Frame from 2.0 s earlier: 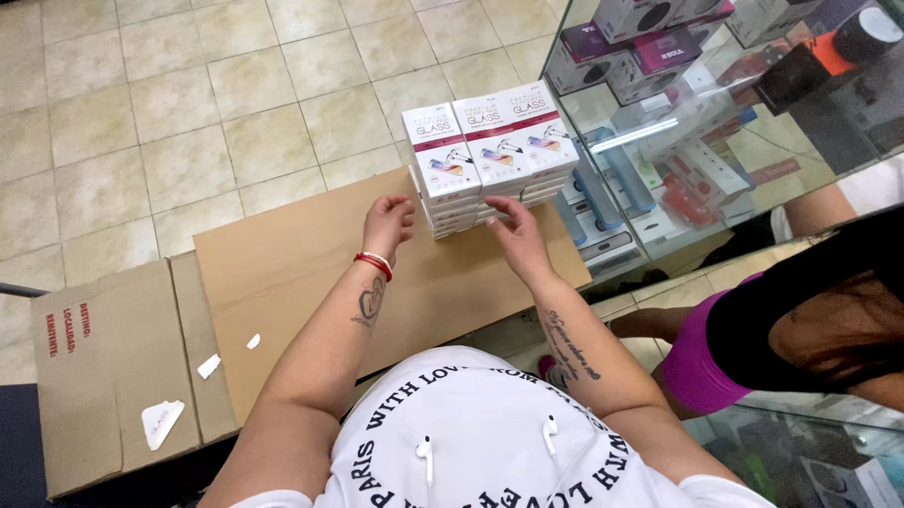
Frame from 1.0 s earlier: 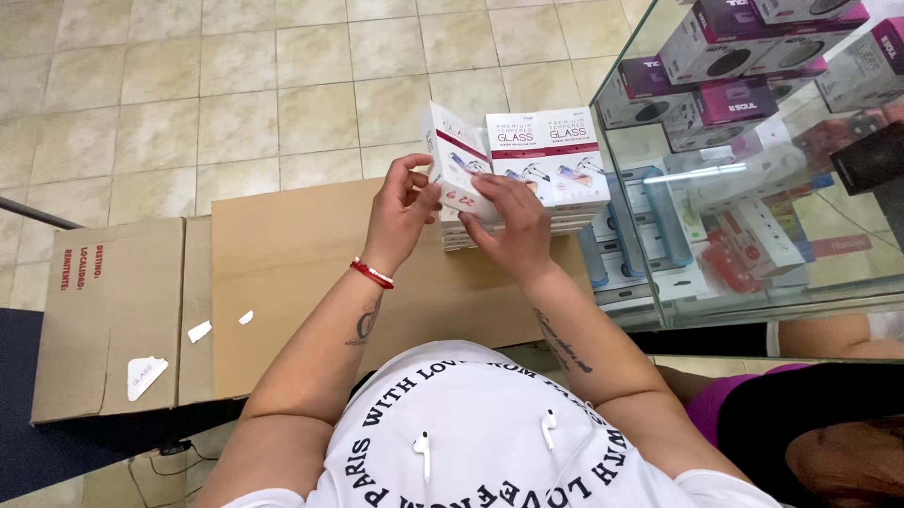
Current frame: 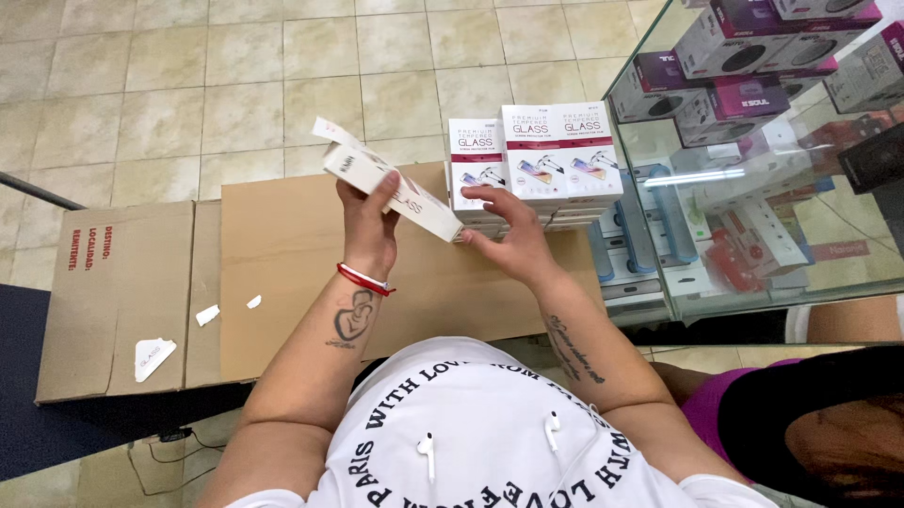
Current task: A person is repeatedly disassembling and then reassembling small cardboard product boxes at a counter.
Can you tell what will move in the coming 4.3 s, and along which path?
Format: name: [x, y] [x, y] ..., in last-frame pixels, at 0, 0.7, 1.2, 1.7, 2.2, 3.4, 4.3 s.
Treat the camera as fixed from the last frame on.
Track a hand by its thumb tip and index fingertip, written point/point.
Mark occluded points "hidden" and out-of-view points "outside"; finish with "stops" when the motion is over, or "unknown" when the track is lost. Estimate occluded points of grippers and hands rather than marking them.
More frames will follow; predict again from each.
white tempered glass box: [393, 186] [382, 199] [393, 199] [401, 152] [386, 140] [449, 195] [315, 216]
left hand: [408, 177]/[359, 162] [352, 176]/[392, 180] [351, 173]/[391, 175] [406, 180]/[408, 184] [399, 173]/[396, 164] [424, 224]/[425, 213] [342, 224]/[346, 236]
right hand: [467, 227]/[466, 192] [446, 225]/[453, 203] [452, 231]/[471, 240] [449, 238]/[452, 246] [439, 256]/[423, 238] [479, 199]/[493, 162] [357, 196]/[383, 226]

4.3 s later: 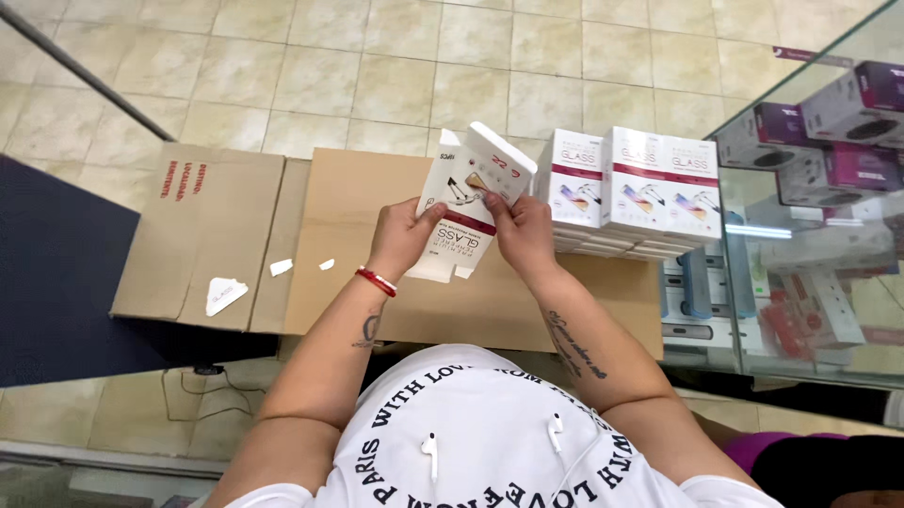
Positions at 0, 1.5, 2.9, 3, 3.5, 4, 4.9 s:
white tempered glass box: [469, 200] [167, 252] stops
white tempered glass box: [638, 181] [638, 181] [651, 173] [644, 167] [558, 181] [483, 186] [441, 183]
left hand: [445, 208]/[443, 220] [169, 272]/[171, 242] [567, 239]/[583, 207] [573, 242]/[598, 188] [554, 214]/[545, 139] [460, 166]/[497, 179] [416, 167]/[450, 176]
right hand: [477, 185]/[492, 219] [225, 272]/[239, 245] [637, 232]/[652, 211] [639, 228]/[663, 205] [644, 201]/[611, 189] [536, 226]/[545, 202] [492, 221]/[506, 211]

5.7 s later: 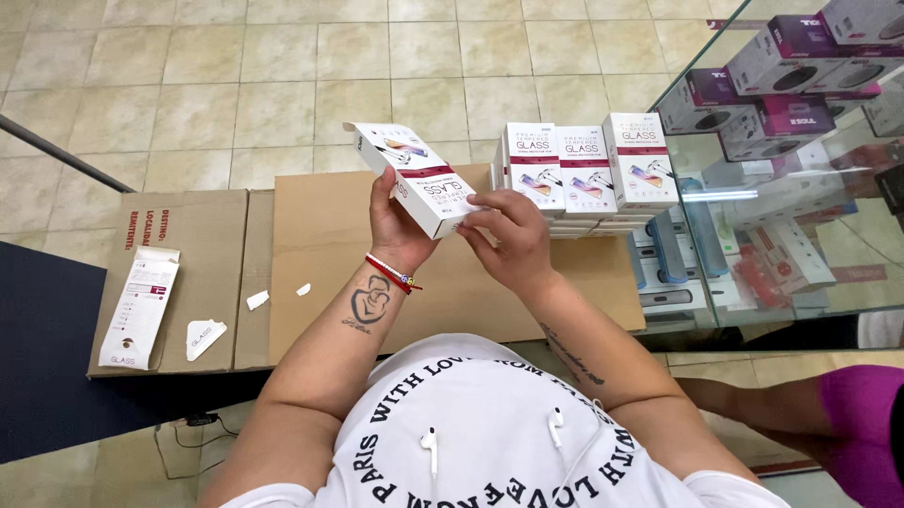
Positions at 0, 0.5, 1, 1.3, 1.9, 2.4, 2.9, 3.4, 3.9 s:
white tempered glass box: [415, 178] [415, 169] [413, 178] [405, 166] [407, 145] [392, 150] [402, 185] [364, 217] [282, 242]
left hand: [388, 159]/[422, 151] [397, 160]/[430, 149] [389, 168]/[421, 160] [379, 162]/[409, 151] [429, 163]/[423, 157] [401, 167]/[405, 155] [396, 209]/[402, 194] [326, 230]/[335, 224] [215, 244]/[220, 236]
right hand: [462, 227]/[467, 223] [469, 214]/[474, 191] [479, 210]/[491, 208] [460, 235]/[474, 220] [454, 244]/[449, 221] [468, 221]/[459, 205] [436, 211]/[443, 201] [355, 200]/[357, 197] [250, 240]/[259, 244]

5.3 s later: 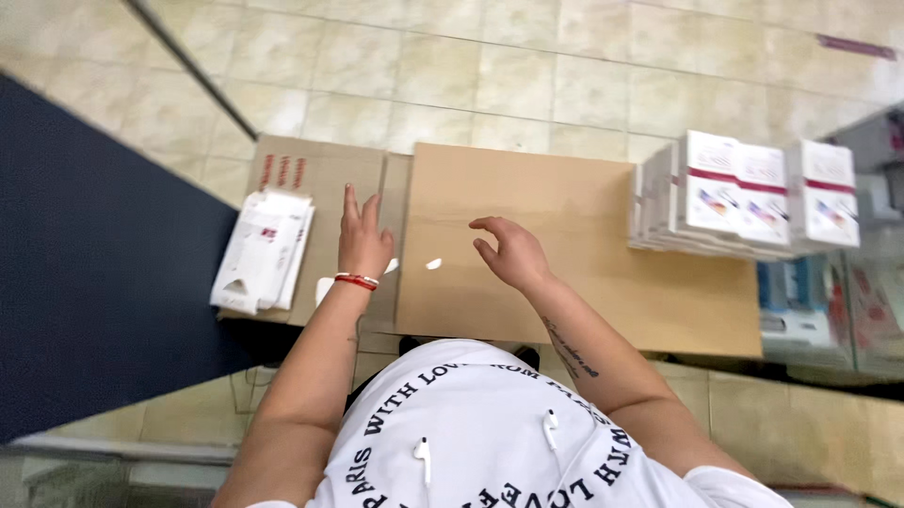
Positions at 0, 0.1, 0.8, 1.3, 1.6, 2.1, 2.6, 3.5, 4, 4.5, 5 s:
white tempered glass box: [712, 182] [712, 182] [709, 186] [707, 207] [687, 220] [637, 208] [614, 205] [601, 182] [619, 184] [610, 175] [568, 184]
left hand: [383, 233]/[375, 197] [442, 227]/[444, 198] [636, 259]/[647, 250] [676, 255]/[724, 204] [679, 237]/[718, 196] [641, 194]/[647, 203] [615, 195]/[632, 203] [616, 187]/[615, 181] [630, 191]/[634, 183] [624, 200]/[627, 190] [571, 209]/[573, 201]
right hand: [478, 243]/[474, 225] [539, 245]/[535, 228] [690, 250]/[700, 221] [741, 247]/[772, 224] [764, 238]/[746, 223] [689, 257]/[717, 230] [684, 249]/[703, 255] [651, 255]/[665, 244] [652, 255]/[704, 202] [652, 262]/[744, 196] [618, 230]/[625, 231]

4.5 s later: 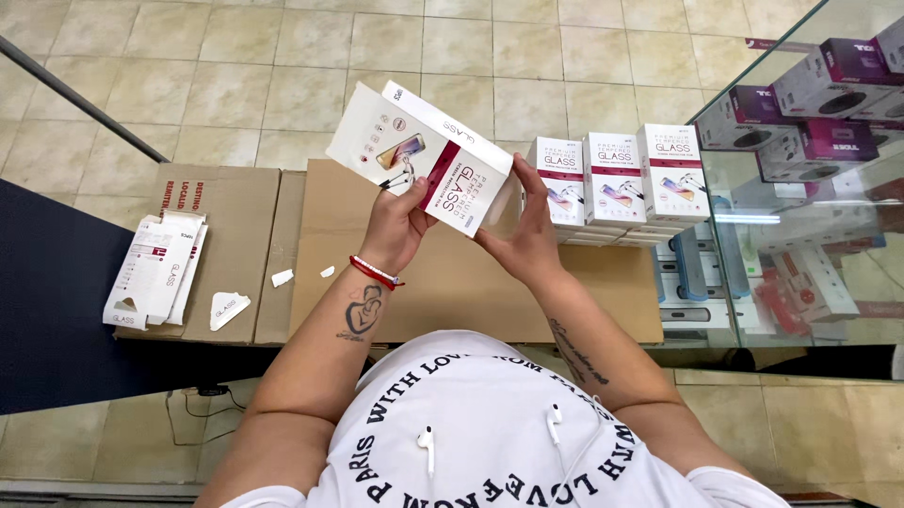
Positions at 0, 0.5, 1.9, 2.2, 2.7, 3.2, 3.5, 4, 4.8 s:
white tempered glass box: [424, 158] [408, 174] [236, 260] [226, 260] [225, 274] stops
white tempered glass box: [562, 179] [562, 179] [562, 179] [562, 179] [562, 179] [556, 188] [547, 176] [469, 157] [384, 180]
left hand: [424, 176]/[433, 168] [391, 192]/[398, 186] [229, 290]/[228, 259] [245, 280]/[220, 249] [374, 243]/[387, 205] [502, 242]/[526, 218] [518, 235]/[528, 182] [509, 196]/[454, 141] [354, 166]/[396, 165]
right hand: [466, 235]/[521, 160] [449, 211]/[456, 212] [258, 268]/[260, 253] [291, 251]/[292, 239] [466, 225]/[461, 204] [559, 229]/[558, 220] [555, 212]/[570, 194] [581, 178]/[538, 165] [428, 236]/[445, 240]

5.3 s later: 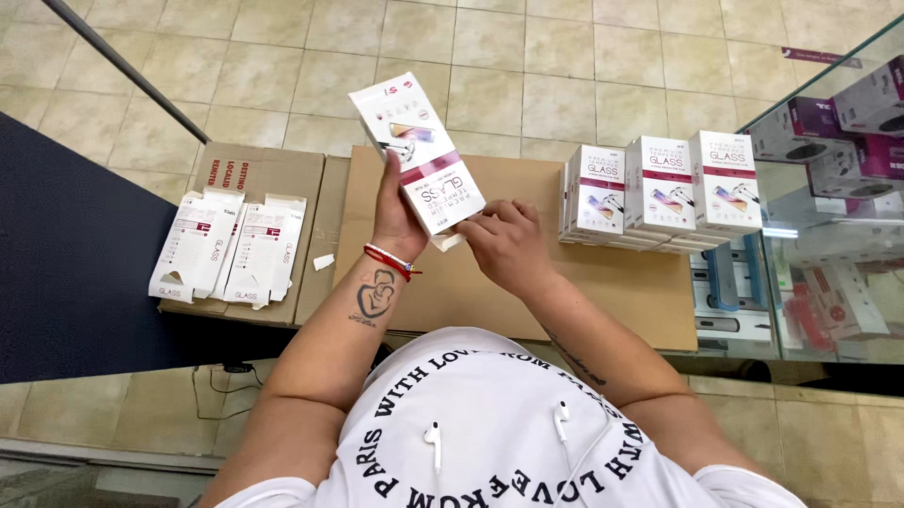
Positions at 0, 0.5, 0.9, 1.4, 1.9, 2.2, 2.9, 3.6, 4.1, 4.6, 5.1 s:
white tempered glass box: [418, 155] [439, 157] [419, 176] [416, 175] [390, 163] [388, 155] [293, 205] [267, 232] stops
white tempered glass box: [727, 181] [727, 181] [727, 181] [727, 181] [727, 181] [727, 181] [727, 181] [727, 181] [727, 181] [737, 178] [754, 187]
left hand: [392, 144]/[431, 140] [425, 190]/[407, 164] [412, 196]/[420, 174] [403, 194]/[417, 167] [377, 172]/[379, 163] [385, 192]/[378, 177] [266, 246]/[251, 225] [227, 247]/[218, 247] [396, 208]/[400, 202] [609, 246]/[627, 224] [654, 251]/[683, 212]
right hand: [467, 228]/[459, 229] [476, 205]/[480, 181] [448, 221]/[459, 207] [447, 229]/[447, 227] [445, 203]/[453, 156] [424, 194]/[421, 178] [311, 241]/[322, 228] [344, 250]/[344, 240] [546, 229]/[545, 214] [714, 248]/[752, 209] [757, 236]/[790, 218]

